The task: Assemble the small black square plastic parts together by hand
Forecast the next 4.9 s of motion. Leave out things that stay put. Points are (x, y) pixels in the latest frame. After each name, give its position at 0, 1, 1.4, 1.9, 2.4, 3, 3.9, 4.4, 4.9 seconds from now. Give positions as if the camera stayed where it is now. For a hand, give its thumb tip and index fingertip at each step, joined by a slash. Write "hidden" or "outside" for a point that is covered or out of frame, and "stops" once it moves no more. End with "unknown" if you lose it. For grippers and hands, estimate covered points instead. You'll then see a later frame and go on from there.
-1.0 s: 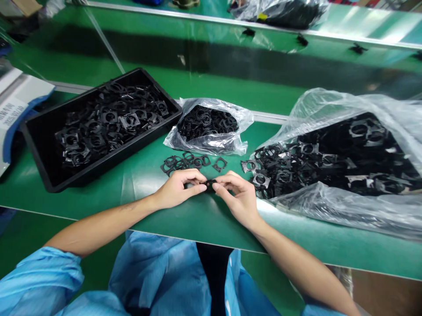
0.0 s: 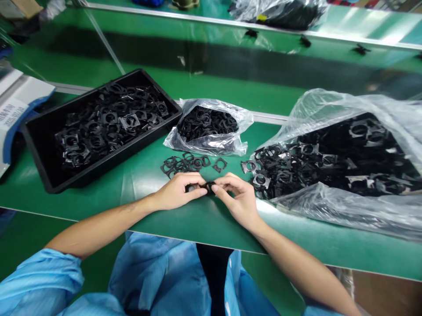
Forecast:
left hand: (208, 188)/(205, 192) (207, 187)/(206, 189) (206, 189)/(204, 193) (205, 182)/(207, 185) (204, 181)/(206, 180) (206, 181)/(204, 179) (206, 182)/(202, 184) stops

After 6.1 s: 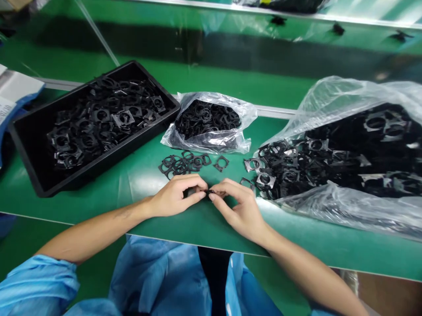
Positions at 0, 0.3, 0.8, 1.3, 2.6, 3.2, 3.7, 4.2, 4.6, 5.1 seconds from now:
small black square plastic part: (208, 192) (210, 189) (208, 188) (209, 192) (208, 185) (208, 186) (207, 182) (206, 185) (207, 182) (207, 189)
left hand: (205, 191)/(205, 194) (205, 188)/(208, 188) (202, 187)/(206, 186) (204, 190)/(209, 190) (206, 186)/(208, 180) (204, 182)/(206, 178) (201, 178)/(202, 167) (202, 179)/(203, 172) (204, 179)/(204, 179) (204, 183)/(205, 187)
right hand: (211, 191)/(209, 195) (215, 186)/(210, 187) (216, 189)/(207, 186) (217, 191)/(207, 188) (210, 188)/(214, 188) (208, 189)/(210, 191) (217, 187)/(208, 183) (210, 185)/(211, 185) (211, 184)/(216, 186) (209, 190)/(215, 196)

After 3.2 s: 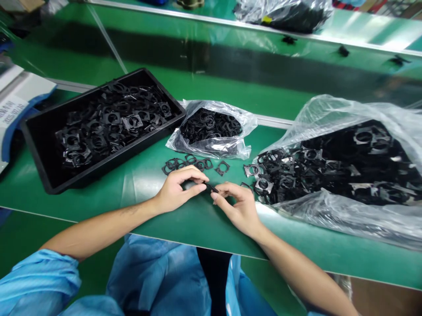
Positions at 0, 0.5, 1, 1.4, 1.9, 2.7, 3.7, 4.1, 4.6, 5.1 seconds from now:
left hand: (207, 185)/(208, 181) (204, 181)/(205, 170) (205, 181)/(205, 174) (207, 182)/(206, 181) (207, 186)/(207, 189) (206, 182)/(204, 182) stops

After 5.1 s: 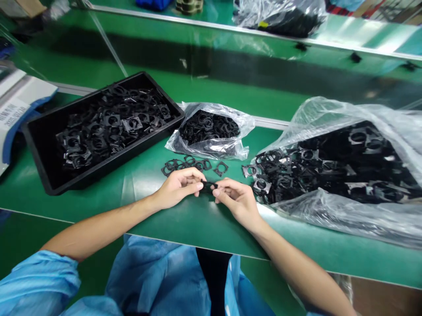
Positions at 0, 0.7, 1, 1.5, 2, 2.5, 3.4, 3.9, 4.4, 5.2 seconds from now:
left hand: (206, 185)/(205, 183) (208, 185)/(206, 183) (208, 185)/(205, 183) (207, 183)/(204, 182) (208, 184)/(204, 184) (208, 186)/(204, 186) (207, 187)/(204, 189) (206, 190)/(205, 192) stops
right hand: (212, 190)/(212, 188) (211, 192)/(214, 189) (211, 192)/(214, 189) (206, 194)/(208, 195) (205, 194)/(205, 197) (205, 194)/(205, 198) (206, 195)/(206, 199) stops

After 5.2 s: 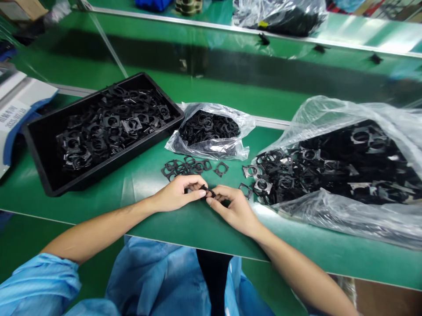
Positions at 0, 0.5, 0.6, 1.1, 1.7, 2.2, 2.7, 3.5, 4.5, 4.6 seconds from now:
left hand: (207, 192)/(206, 193) (207, 193)/(205, 195) (207, 191)/(206, 193) (207, 188)/(205, 185) (207, 188)/(205, 185) (205, 189)/(204, 186) (205, 188)/(203, 191) (205, 192)/(205, 195) (208, 188)/(205, 188) (208, 187)/(205, 187)

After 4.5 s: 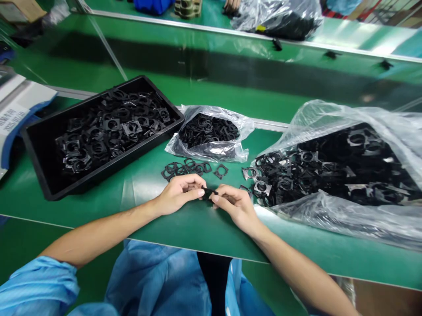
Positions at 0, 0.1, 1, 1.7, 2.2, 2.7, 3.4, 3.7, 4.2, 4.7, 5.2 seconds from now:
left hand: (208, 190)/(205, 190) (208, 190)/(205, 189) (206, 187)/(204, 185) (207, 196)/(209, 190) (206, 193)/(208, 187) (203, 192)/(204, 192) (203, 192)/(202, 192) (204, 192)/(204, 192) (205, 195)/(205, 196) (207, 198)/(206, 199) (205, 199)/(203, 201)
right hand: (210, 193)/(214, 204) (211, 192)/(215, 203) (215, 189)/(213, 187) (213, 192)/(209, 191) (212, 194)/(211, 196) (213, 194)/(209, 194) (213, 196)/(213, 196) (212, 196)/(213, 197) (211, 197)/(211, 199) (209, 198)/(209, 201) (209, 200)/(208, 203)

